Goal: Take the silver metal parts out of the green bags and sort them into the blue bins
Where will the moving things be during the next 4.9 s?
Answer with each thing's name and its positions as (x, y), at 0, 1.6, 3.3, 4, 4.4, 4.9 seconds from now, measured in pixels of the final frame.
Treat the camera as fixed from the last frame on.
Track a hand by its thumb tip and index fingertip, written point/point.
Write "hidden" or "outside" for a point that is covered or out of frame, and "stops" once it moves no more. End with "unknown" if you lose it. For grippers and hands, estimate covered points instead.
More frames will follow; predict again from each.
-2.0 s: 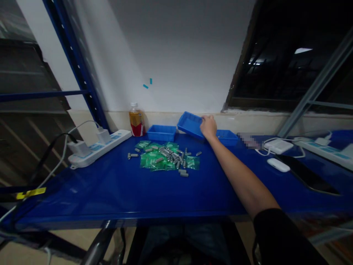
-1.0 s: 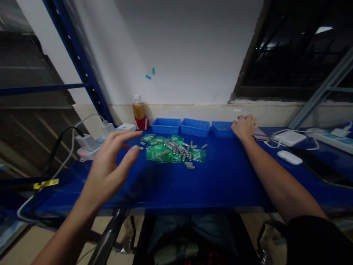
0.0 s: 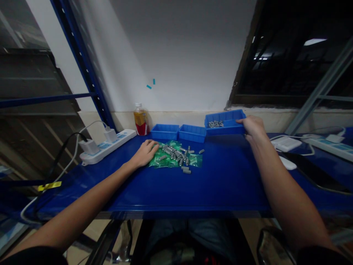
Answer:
blue plastic bin: (225, 123) (161, 134) (219, 136) (224, 135) stops
right hand: (236, 120)/(238, 120) (177, 139)/(175, 140) (219, 127)/(225, 127) (204, 136)/(203, 134) (203, 137)/(203, 134) (206, 138)/(205, 134)

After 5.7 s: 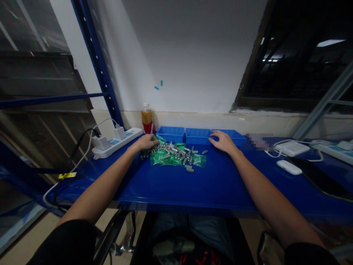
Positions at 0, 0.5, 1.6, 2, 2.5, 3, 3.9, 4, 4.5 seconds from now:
pile of green bags and silver parts: (173, 154) (173, 155) (176, 156) (176, 157) (181, 159) (190, 160) stops
left hand: (159, 142)/(155, 143) (165, 143)/(162, 140) (170, 148)/(169, 145) (173, 149)/(173, 143) (181, 151)/(180, 145) (193, 152)/(190, 146) (168, 154)/(169, 146) (171, 154)/(172, 146) (181, 150)/(179, 147)
right hand: (210, 139)/(209, 137) (188, 143)/(187, 141) (178, 154)/(182, 150) (179, 156)/(181, 144) (186, 158)/(186, 147) (197, 158)/(195, 147) (196, 153)/(196, 150) stops

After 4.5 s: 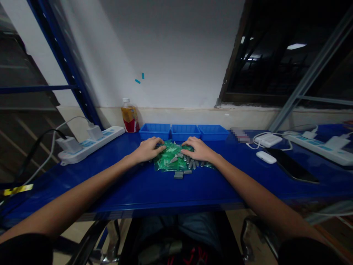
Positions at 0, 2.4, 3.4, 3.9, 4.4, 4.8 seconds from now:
small green plastic bag: hidden (174, 135) (180, 127) (173, 128) (172, 135) (170, 132)
left hand: (166, 148)/(164, 145) (165, 130)/(166, 128) (173, 138)/(171, 132) (169, 135)/(165, 139) (169, 139)/(170, 137) (167, 131)/(172, 139)
right hand: (181, 151)/(181, 148) (181, 140)/(176, 139) (181, 129)/(182, 131) (176, 134)/(178, 136) (176, 133)/(173, 139) (176, 136)/(173, 135)

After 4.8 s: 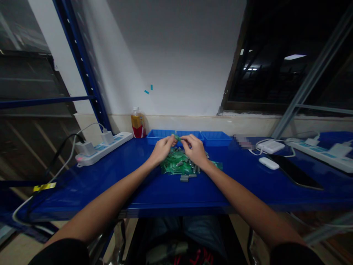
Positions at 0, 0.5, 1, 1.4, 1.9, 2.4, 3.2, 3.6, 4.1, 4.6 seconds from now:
small green plastic bag: (177, 138) (180, 142) (174, 142) (181, 139) (172, 140) (181, 140) (180, 142) (175, 138) (182, 138) (194, 130)
left hand: (174, 137)/(178, 144) (178, 148)/(181, 146) (171, 138)/(172, 143) (175, 143)/(178, 141) (172, 136)/(172, 139) (178, 143)/(180, 143) (181, 148)/(185, 148) (171, 133)/(176, 143) (178, 146)/(181, 143) (159, 140)/(158, 134)
right hand: (182, 141)/(179, 140) (182, 137)/(179, 145) (184, 146)/(173, 141) (185, 134)/(179, 142) (179, 145)/(174, 140) (182, 140)/(178, 140) (182, 137)/(180, 145) (183, 142)/(177, 141) (182, 137)/(180, 142) (194, 134)/(191, 132)

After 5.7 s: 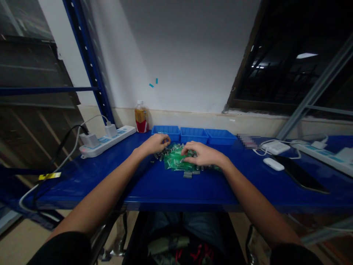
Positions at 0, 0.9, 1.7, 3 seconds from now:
left hand: (169, 144)/(171, 144) (181, 142)/(183, 142) (180, 140)/(178, 145) (180, 140)/(180, 141)
right hand: (185, 160)/(181, 158) (183, 142)/(183, 140) stops

